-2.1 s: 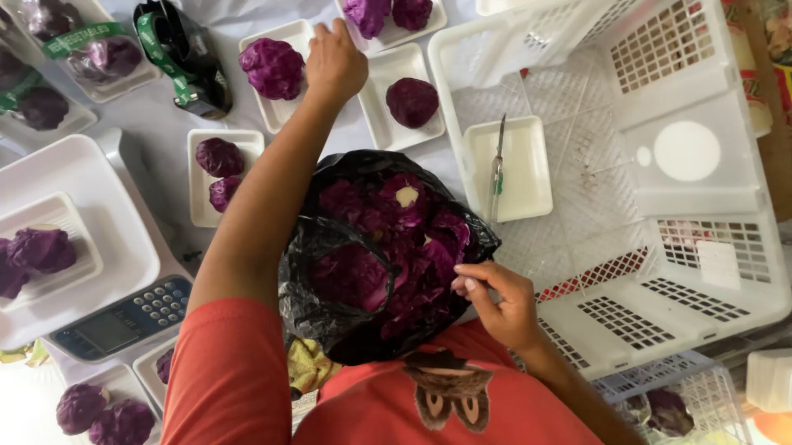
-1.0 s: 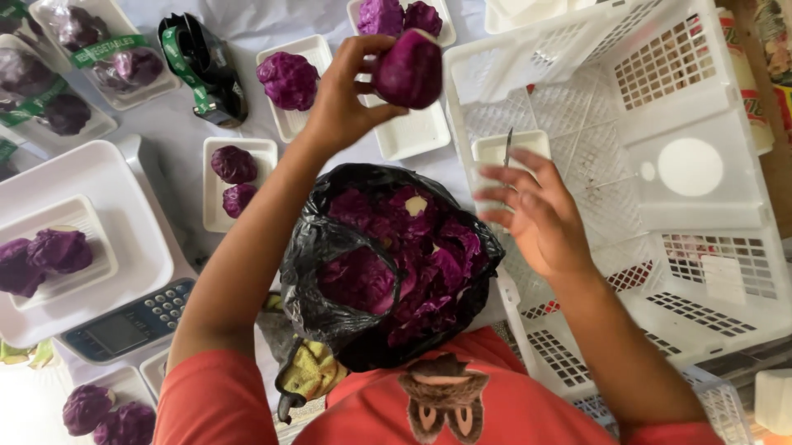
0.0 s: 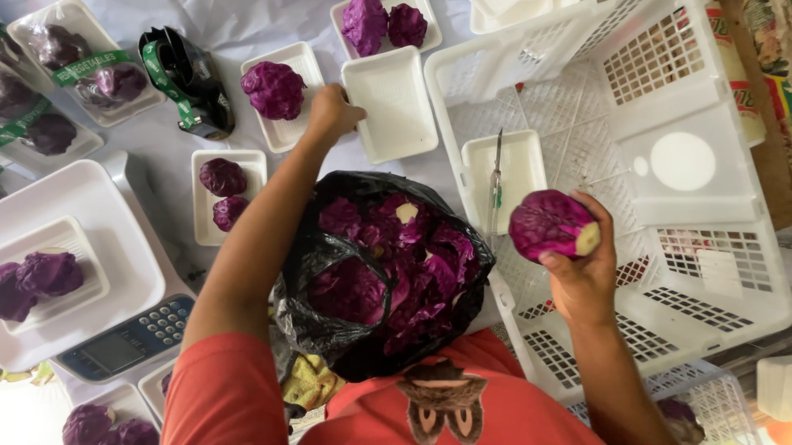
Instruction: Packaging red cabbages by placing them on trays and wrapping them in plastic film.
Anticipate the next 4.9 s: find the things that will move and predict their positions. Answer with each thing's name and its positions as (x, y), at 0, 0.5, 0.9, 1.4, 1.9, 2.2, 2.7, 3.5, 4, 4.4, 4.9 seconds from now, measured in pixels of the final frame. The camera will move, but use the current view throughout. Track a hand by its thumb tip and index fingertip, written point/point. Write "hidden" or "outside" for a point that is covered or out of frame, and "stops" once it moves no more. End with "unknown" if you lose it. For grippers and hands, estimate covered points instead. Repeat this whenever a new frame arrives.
smooth trimmed red cabbage: (552, 226) (573, 218) (620, 212) (638, 215) (636, 213) (613, 216) (575, 216) (446, 64) (389, 107) (392, 111) (386, 87)
smooth white foam tray: (390, 105) outside outside stops
ribbed white foam tray: (505, 180) (505, 180) (505, 180) (509, 160) (476, 32) (351, 71) (379, 121) stops
left hand: (365, 114)/(351, 100) outside (494, 96)/(490, 91) (497, 108)/(506, 107) (458, 15)/(474, 17) (289, 34)/(294, 39) (395, 51)/(396, 40) (452, 85)/(445, 29) (396, 102)/(380, 100) (392, 79)/(382, 104) (331, 71)/(334, 79)
right hand: (534, 256)/(578, 195) (562, 238)/(607, 185) (616, 232)/(663, 189) (632, 237)/(688, 195) (625, 231)/(686, 193) (605, 238)/(655, 194) (613, 243)/(592, 183) (632, 252)/(572, 181) (614, 239)/(571, 190) (598, 235)/(560, 192) (591, 232)/(557, 197)

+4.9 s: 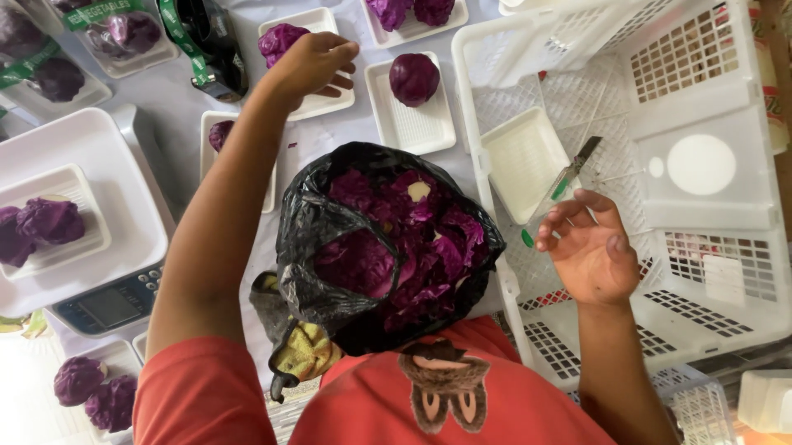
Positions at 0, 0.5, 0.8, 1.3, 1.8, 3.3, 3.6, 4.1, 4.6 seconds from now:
ribbed white foam tray: (527, 164) (527, 164) (527, 164) (533, 180) (538, 170) (537, 182) stops
left hand: (355, 46)/(356, 55) (213, 192)/(226, 162) (138, 316)/(148, 287) (62, 314)/(69, 297) (99, 303)/(27, 351) (104, 187)/(33, 207) (209, 163)/(117, 161) (263, 158)/(204, 144) (310, 87)/(259, 51)
right hand: (611, 237)/(579, 197) (567, 190)/(568, 178) (523, 216)/(521, 205) (547, 200)/(569, 207) (547, 195)/(572, 200) (565, 261)/(581, 231) (560, 257)/(572, 229) (550, 260)/(563, 232) (548, 255)/(559, 228)

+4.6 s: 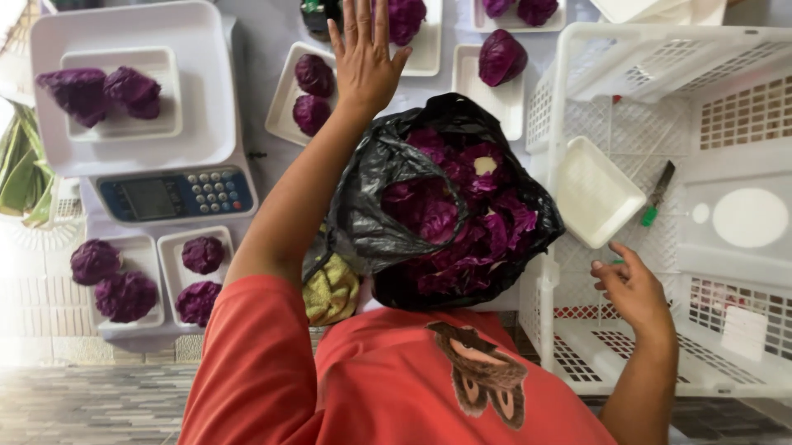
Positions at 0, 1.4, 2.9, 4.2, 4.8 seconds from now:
ribbed white foam tray: (596, 192) (596, 192) (596, 192) (572, 204) (720, 295)
tray with two red cabbage pieces: (119, 94) (120, 95) (157, 69) (645, 160) (645, 127)
left hand: (412, 46)/outside (204, 86)/(188, 87) (122, 105)/(111, 101) (607, 120)/(611, 105) (605, 125)/(601, 118)
right hand: (598, 262)/(611, 242) (603, 264)/(613, 241) (589, 267)/(593, 244) (584, 195)/(614, 160) (747, 300)/(746, 274)

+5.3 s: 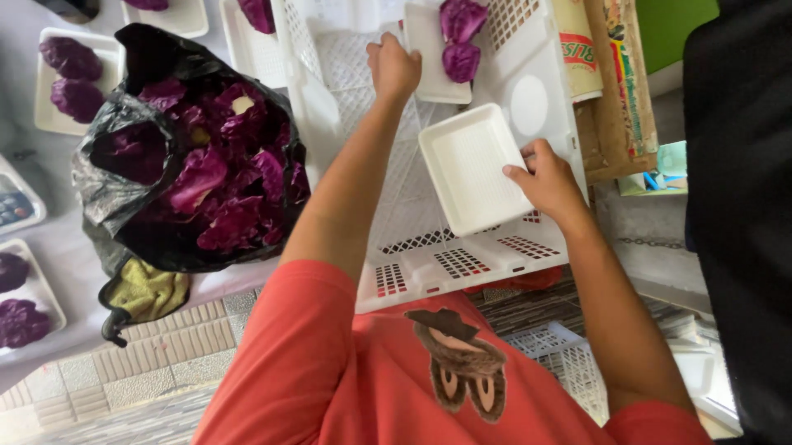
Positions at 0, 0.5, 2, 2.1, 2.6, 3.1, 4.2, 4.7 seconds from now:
ribbed white foam tray: (478, 169) (419, 174) (423, 176) (421, 176) (415, 131) (214, 133) outside outside
left hand: (414, 51)/(393, 45) (433, 62)/(432, 62) (412, 137)/(408, 120) (410, 135)/(407, 112) (394, 68)/(388, 56) (99, 152)/(100, 150) outside outside
right hand: (507, 170)/(523, 159) (430, 156)/(441, 146) (436, 130)/(440, 119) (432, 153)/(437, 139) (440, 112)/(443, 94) (263, 104)/(269, 98) (199, 221)/(199, 207) (218, 254)/(218, 236)

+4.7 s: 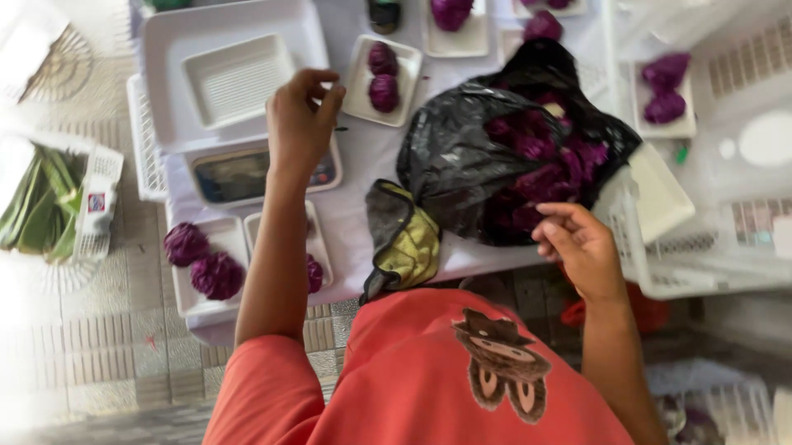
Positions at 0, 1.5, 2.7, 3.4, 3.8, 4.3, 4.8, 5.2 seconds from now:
plastic-wrapped red cabbage: hidden (631, 399) (631, 399) (631, 399) (631, 399) (639, 407) (669, 424) (668, 392)
left hand: (338, 90)/(337, 82) (676, 390)/(672, 380) (672, 403)/(669, 393) (627, 419)/(664, 409) (642, 430)/(667, 411) (654, 429)/(669, 410) (738, 430)/(700, 404) (706, 367)/(711, 374)
right hand: (548, 225)/(540, 211) (619, 436)/outside (620, 444)/outside (617, 443)/outside outside outside outside (711, 411)/(729, 403)

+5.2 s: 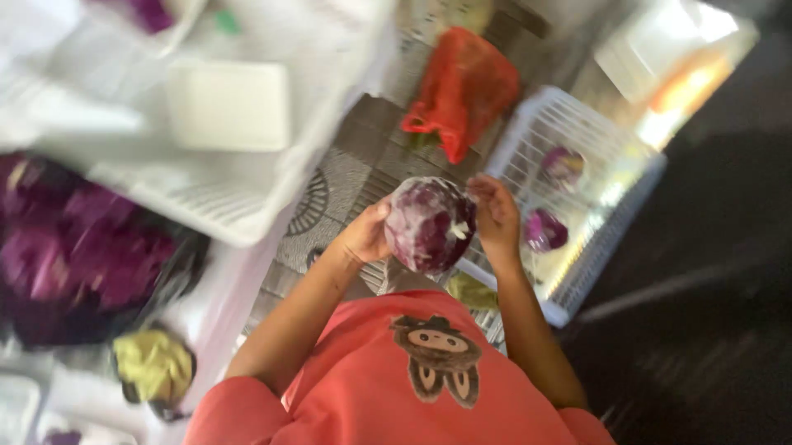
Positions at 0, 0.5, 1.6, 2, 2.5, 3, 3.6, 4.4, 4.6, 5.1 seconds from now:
plastic-wrapped red cabbage: (429, 224) (234, 301) (22, 220) (5, 215) (43, 214) (63, 211) (48, 218) (57, 221) (43, 232) (25, 238)
black plastic bag of cabbage leaves: (87, 247) (87, 247) (16, 262) (16, 269) stops
left hand: (391, 205)/(429, 185) (144, 347)/(177, 274) outside outside outside/(8, 293) (23, 280)/outside outside (9, 294)/(21, 292) (12, 301)/(16, 302) (2, 314)/outside
right hand: (476, 197)/(479, 177) (259, 236)/(253, 232) outside outside (1, 221)/outside (0, 204)/(35, 187) outside/(23, 183) (1, 225)/(5, 192) (14, 240)/outside (213, 8)/(222, 1)

